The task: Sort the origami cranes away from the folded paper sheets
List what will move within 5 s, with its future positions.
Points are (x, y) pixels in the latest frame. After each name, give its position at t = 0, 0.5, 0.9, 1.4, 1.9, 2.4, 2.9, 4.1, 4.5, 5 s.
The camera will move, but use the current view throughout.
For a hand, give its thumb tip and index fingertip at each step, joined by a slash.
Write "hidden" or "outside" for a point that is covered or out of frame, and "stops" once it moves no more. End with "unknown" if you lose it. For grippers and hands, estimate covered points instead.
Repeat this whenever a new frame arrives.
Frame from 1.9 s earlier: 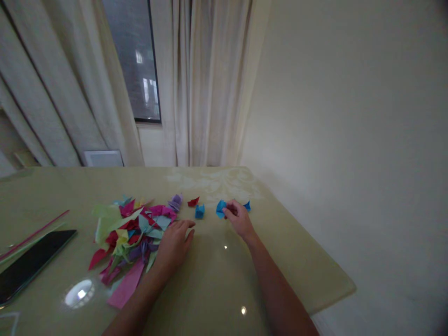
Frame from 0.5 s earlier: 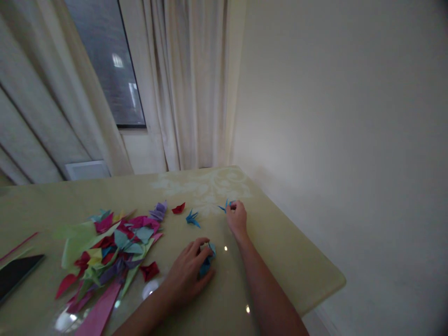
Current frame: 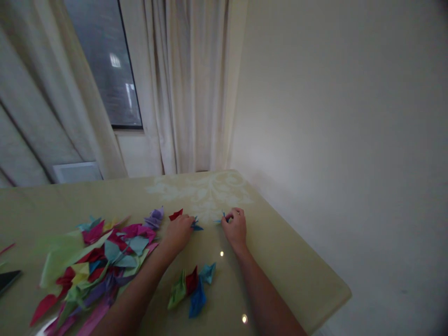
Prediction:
blue origami crane: (195, 225) (204, 236) (205, 226) stops
red origami flower: (176, 215) (176, 215) (176, 215) (179, 212) (179, 245) (191, 271) (210, 271) stops
left hand: (191, 227)/(196, 224) (200, 239)/(205, 233) (199, 234)/(203, 232) (180, 217)/(184, 213) (170, 245)/(177, 243) (200, 273)/(197, 261) (169, 259)/(167, 256) (153, 246)/(158, 234) (154, 244)/(158, 228) (155, 244)/(163, 229)

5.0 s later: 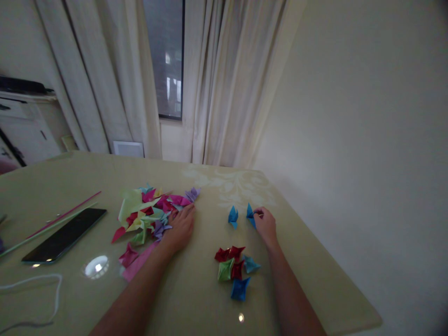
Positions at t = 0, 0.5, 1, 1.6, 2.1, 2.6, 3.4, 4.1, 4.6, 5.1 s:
purple origami crane: (190, 196) (190, 196) (190, 196) (190, 196) (190, 196) (202, 196) (225, 206) (236, 206) (248, 201) (245, 202)
purple origami crane: (195, 192) (195, 192) (195, 192) (195, 192) (195, 192) (195, 192) (195, 192) (203, 195) (221, 203) (227, 206)
left hand: (190, 219)/(196, 209) (190, 218)/(198, 207) (193, 217)/(198, 204) (197, 214)/(200, 206) (227, 246)/(225, 247) (193, 198)/(199, 195) (222, 202)/(223, 204) (199, 196)/(202, 195) (216, 200)/(216, 199) (226, 202)/(229, 200)
right hand: (256, 214)/(253, 212) (255, 214)/(252, 213) (256, 215)/(253, 213) (256, 214)/(253, 213) (257, 214)/(253, 212) (262, 214)/(256, 208) (239, 210)/(238, 204) (239, 209)/(239, 213) (251, 204)/(250, 208) (248, 205)/(247, 207)

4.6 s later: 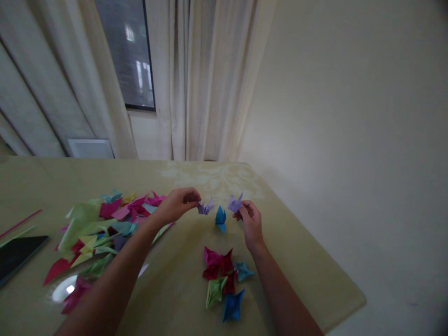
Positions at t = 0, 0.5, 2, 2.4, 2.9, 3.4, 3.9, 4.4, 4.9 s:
purple origami crane: (235, 203) (232, 205) hidden (251, 208) stops
pink origami crane: (155, 200) (155, 200) (216, 212) (222, 223) (237, 203) (229, 206) (231, 205) stops
magenta origami crane: (137, 207) (137, 207) (137, 207) (137, 207) (163, 204) (191, 201) (224, 214) (232, 207) (233, 214)
light blue folded paper sheet: (156, 216) (156, 216) (156, 216) (156, 216) (156, 216) (156, 216) (156, 216) (156, 216) (164, 207)
left hand: (198, 203)/(199, 202) (211, 204)/(214, 202) (217, 208)/(221, 209) (229, 216)/(232, 218) (147, 198)/(147, 199) (194, 191)/(194, 192) (206, 201)/(208, 202) (156, 225)/(162, 213) (166, 210)/(166, 207)
right hand: (238, 204)/(238, 207) (235, 205)/(234, 207) (239, 205)/(236, 203) (223, 216)/(221, 212) (240, 204)/(239, 204) (230, 207)/(228, 205) (226, 210)/(225, 210) (235, 206)/(238, 204) (239, 205)/(242, 201)

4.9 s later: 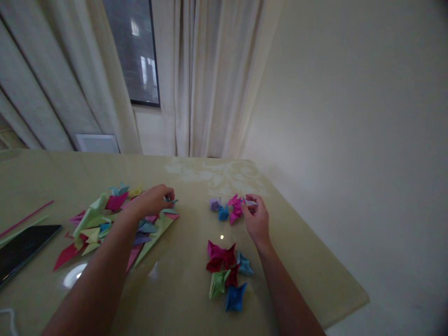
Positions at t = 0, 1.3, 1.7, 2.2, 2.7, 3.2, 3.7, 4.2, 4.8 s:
light blue folded paper sheet: (170, 201) hidden hidden outside outside outside outside hidden hidden
light green folded paper sheet: (155, 233) (155, 233) (155, 233) (155, 233) (164, 251) (231, 310) (249, 324) outside hidden
pink folded paper sheet: (115, 277) (115, 277) (115, 277) (115, 277) (115, 277) (115, 277) (115, 277) (123, 270) outside
left hand: (171, 205)/(171, 202) (157, 300)/(198, 328) outside (173, 272)/(176, 259) (139, 276)/(156, 258) (213, 301)/(220, 291) (219, 305)/(224, 299) (112, 292)/(123, 275) outside/(164, 330)
right hand: (242, 201)/(246, 198) (209, 323)/(202, 284) (244, 333)/(235, 335) (245, 311)/(239, 307) (246, 308)/(239, 299) (246, 298)/(239, 294) (257, 290)/(245, 280) (249, 294)/(244, 286) outside/(201, 319)

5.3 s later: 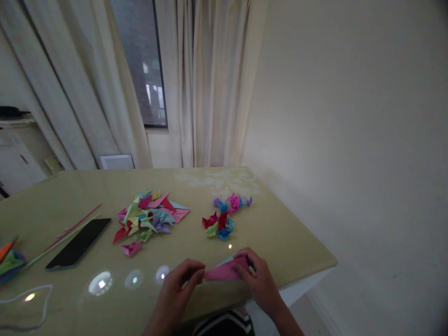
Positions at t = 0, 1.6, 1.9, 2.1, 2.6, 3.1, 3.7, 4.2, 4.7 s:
pink folded paper sheet: (180, 214) (167, 189) (180, 224) (191, 256) (245, 235) (236, 263) (232, 264) (229, 261) (226, 258)
light blue folded paper sheet: (178, 205) (172, 197) (168, 227) (165, 256) (185, 241) (180, 238) (183, 238) (213, 260) (235, 269)
left hand: (204, 270)/(204, 270) (162, 190)/(160, 195) unknown
right hand: (232, 262)/(232, 261) (239, 255)/(238, 252) (229, 257)/(226, 257) (208, 259)/(206, 249) (245, 249)/(244, 242) (234, 263)/(234, 266) (244, 259)/(250, 262) (220, 260)/(219, 259) (239, 267)/(243, 264)

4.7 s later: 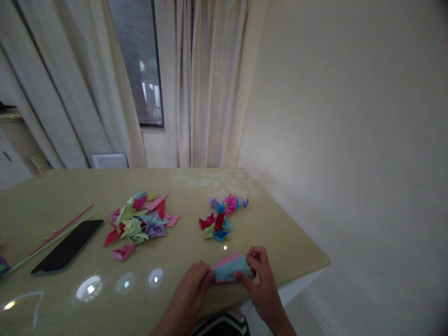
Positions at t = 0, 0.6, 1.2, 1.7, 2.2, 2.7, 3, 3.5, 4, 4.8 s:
light blue origami crane: (154, 220) (152, 218) (149, 216) (207, 235) (242, 213) stops
purple origami crane: (155, 231) (147, 229) (138, 228) (195, 248) (193, 205) (203, 204) stops
red folded paper sheet: (160, 209) (160, 209) (160, 209) (160, 209) (160, 209) (160, 209) (172, 209) (173, 209) (173, 210) (178, 211)
light pink folded paper sheet: (155, 203) (155, 203) (155, 203) (155, 203) (155, 203) (155, 203) (168, 204) (179, 205) (179, 206) (189, 206)
left hand: (214, 273)/(215, 286) (151, 226)/(155, 225) (147, 220)/(146, 218) (197, 239)/(200, 233) (199, 199)/(199, 198) (173, 220)/(170, 215) (176, 221)/(178, 223) (172, 222)/(173, 224) stops
right hand: (236, 268)/(240, 265) (236, 266)/(236, 256) (176, 301)/(176, 291) (217, 232)/(215, 234) (247, 213)/(246, 209) (246, 213)/(247, 208) (241, 216)/(242, 209) (232, 221)/(228, 217) stops

